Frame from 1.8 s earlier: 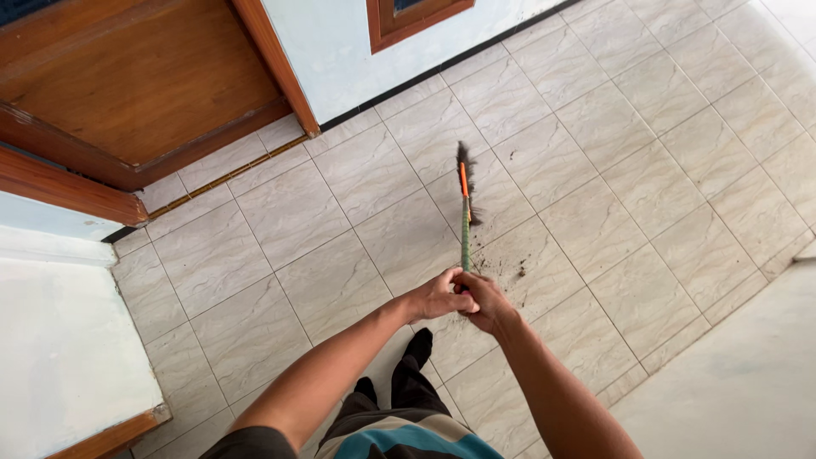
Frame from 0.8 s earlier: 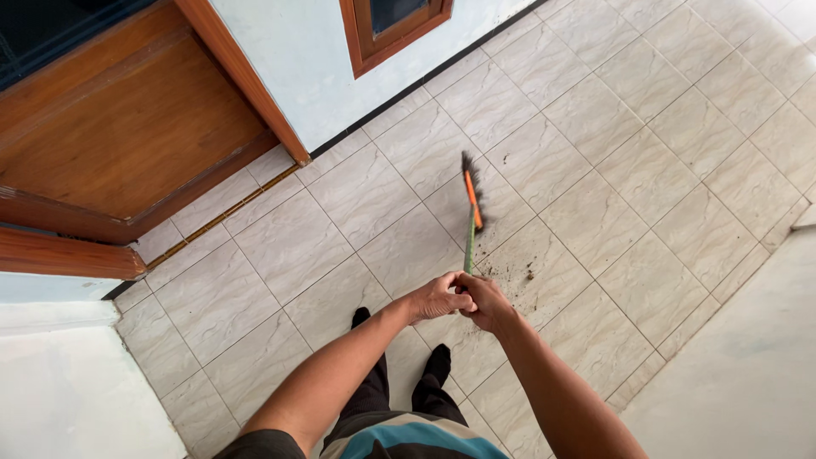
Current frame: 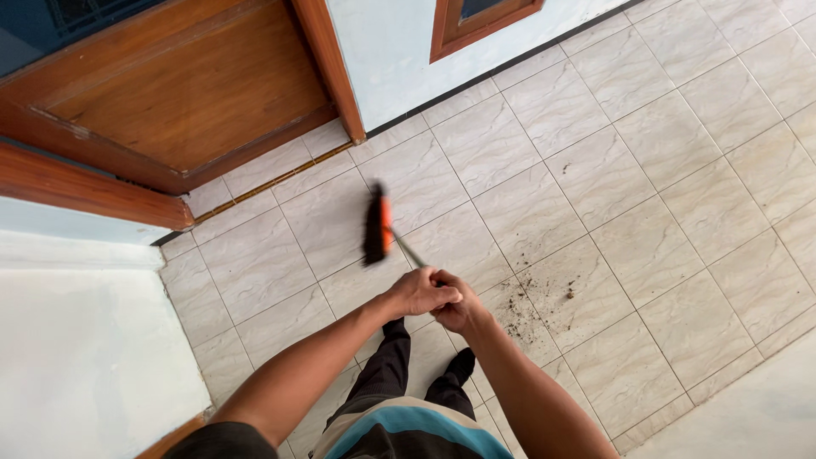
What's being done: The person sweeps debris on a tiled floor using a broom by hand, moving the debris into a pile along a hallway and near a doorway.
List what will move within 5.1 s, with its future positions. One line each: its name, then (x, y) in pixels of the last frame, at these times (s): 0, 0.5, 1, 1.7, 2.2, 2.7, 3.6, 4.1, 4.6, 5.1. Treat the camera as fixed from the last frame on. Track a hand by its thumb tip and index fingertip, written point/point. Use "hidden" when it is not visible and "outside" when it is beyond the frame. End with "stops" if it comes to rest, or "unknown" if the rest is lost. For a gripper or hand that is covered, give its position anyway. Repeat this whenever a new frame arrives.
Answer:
broom with orange head and green handle: (396, 237) (485, 230) (267, 282) (112, 272) (88, 275) (123, 257) (147, 228) (62, 212) (98, 214) (78, 205)
left hand: (457, 300)/(441, 280) (495, 337)/(486, 293) (338, 368)/(320, 329) (152, 323)/(157, 295) (158, 330)/(147, 303) (180, 346)/(169, 307) (152, 330)/(165, 278) (87, 295)/(108, 252) (64, 317)/(96, 273) (50, 293)/(86, 254)
right hand: (438, 273)/(428, 279) (482, 280)/(477, 292) (312, 324)/(308, 339) (175, 290)/(173, 300) (175, 295)/(169, 309) (194, 306)/(191, 319) (178, 275)/(174, 288) (118, 257)/(122, 259) (126, 273)/(115, 282) (114, 251)/(102, 260)

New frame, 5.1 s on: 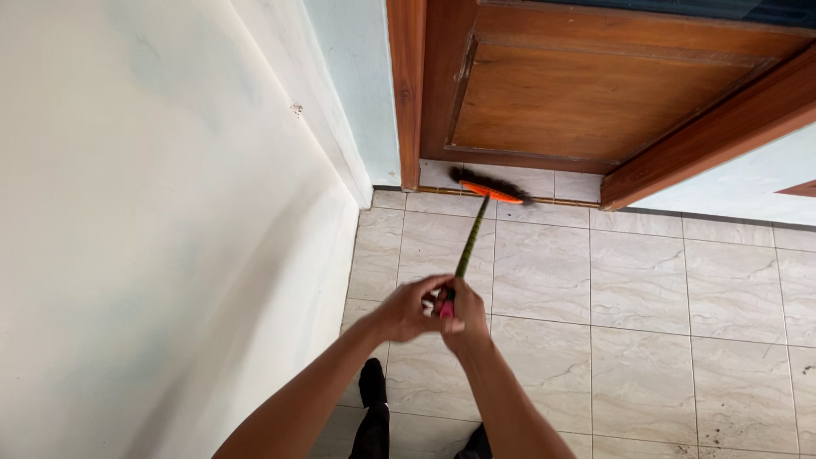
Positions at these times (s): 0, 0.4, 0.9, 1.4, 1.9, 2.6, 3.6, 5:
broom with orange head and green handle: (474, 233) (469, 248) (475, 291) (565, 327) (492, 339) (608, 342) (610, 352) (563, 456)
left hand: (460, 331)/(452, 280) (468, 340)/(459, 293) (510, 436)/(485, 352) outside/(551, 378) outside/(506, 406) outside/(602, 412) outside/(574, 412) outside
right hand: (457, 280)/(444, 284) (459, 293)/(451, 298) (484, 360)/(472, 364) (541, 378)/(527, 382) (505, 405)/(486, 404) (579, 395)/(562, 400) (565, 405)/(549, 406) outside

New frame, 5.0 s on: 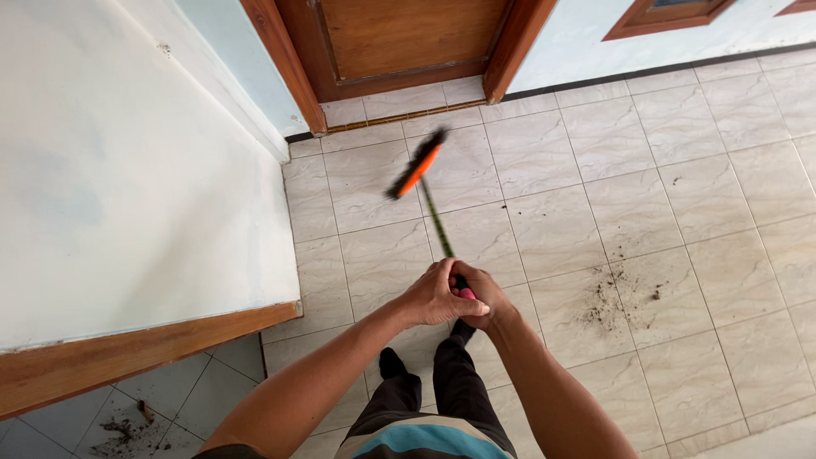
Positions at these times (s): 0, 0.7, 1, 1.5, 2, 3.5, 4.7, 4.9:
broom with orange head and green handle: (433, 213) (561, 245) (575, 216) (569, 228) (643, 193) (460, 88) (530, 102) (581, 127)
left hand: (485, 313)/(458, 261) (590, 326)/(572, 292) (593, 324)/(566, 277) (609, 302)/(590, 278) (670, 287)/(632, 248) (520, 158)/(491, 147) (583, 168)/(555, 155) (598, 179)/(583, 169)
right hand: (454, 262)/(444, 270) (555, 287)/(552, 295) (553, 275)/(541, 279) (563, 268)/(557, 273) (613, 243)/(601, 248) (485, 146)/(469, 153) (544, 164)/(536, 167) (567, 178)/(558, 181)

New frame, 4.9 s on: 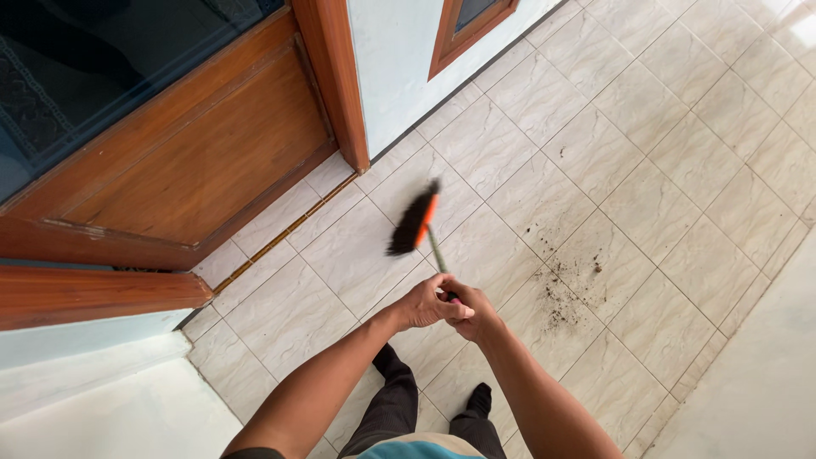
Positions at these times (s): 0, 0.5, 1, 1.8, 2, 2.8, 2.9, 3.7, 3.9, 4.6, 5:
broom with orange head and green handle: (431, 237) (431, 203) (440, 179) (479, 139) (524, 146) (510, 64) (524, 84) (477, 64) (506, 99) (562, 15) (571, 46)
left hand: (469, 314)/(455, 278) (475, 287)/(456, 258) (517, 227)/(490, 213) (554, 193)/(514, 168) (573, 190)/(554, 184) (567, 102)/(543, 104) (571, 117)/(555, 119) (520, 115)/(500, 112) (531, 132)/(519, 135) (601, 73)/(571, 76) (612, 75)/(597, 84)
right hand: (447, 281)/(442, 288) (439, 272)/(429, 265) (481, 213)/(477, 219) (512, 182)/(506, 185) (524, 187)/(524, 193) (523, 109)/(521, 113) (530, 127)/(526, 130) (488, 122)/(479, 127) (503, 141)/(497, 149) (563, 71)/(554, 74) (572, 96)/(568, 101)

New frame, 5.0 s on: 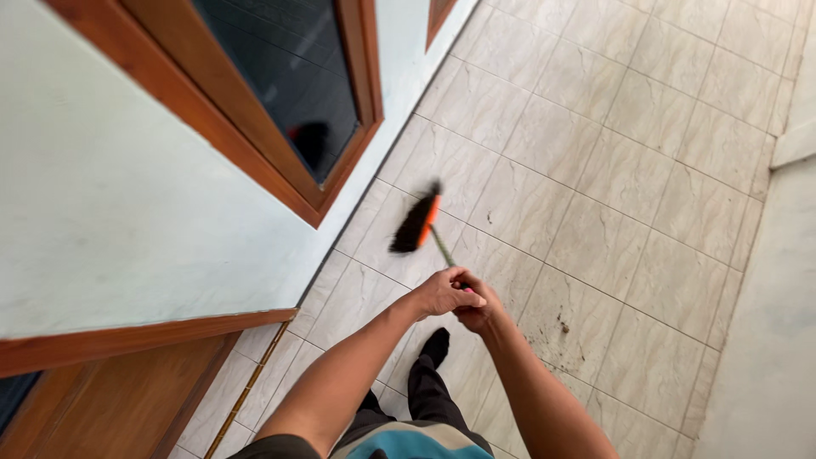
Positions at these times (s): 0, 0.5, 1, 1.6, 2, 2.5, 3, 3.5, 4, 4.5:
broom with orange head and green handle: (435, 235) (499, 196) (382, 191) (408, 185) (385, 192) (437, 226) (384, 286) outside outside outside
left hand: (480, 303)/(475, 281) (489, 262)/(487, 238) (425, 256)/(411, 232) (378, 260)/(390, 232) (397, 259)/(396, 232) (407, 327)/(422, 288) (372, 387)/(387, 342) outside outside outside
right hand: (460, 271)/(457, 282) (474, 237)/(469, 246) (407, 237)/(404, 244) (387, 232)/(380, 238) (396, 237)/(391, 246) (414, 284)/(405, 289) (383, 338)/(376, 343) outside outside outside

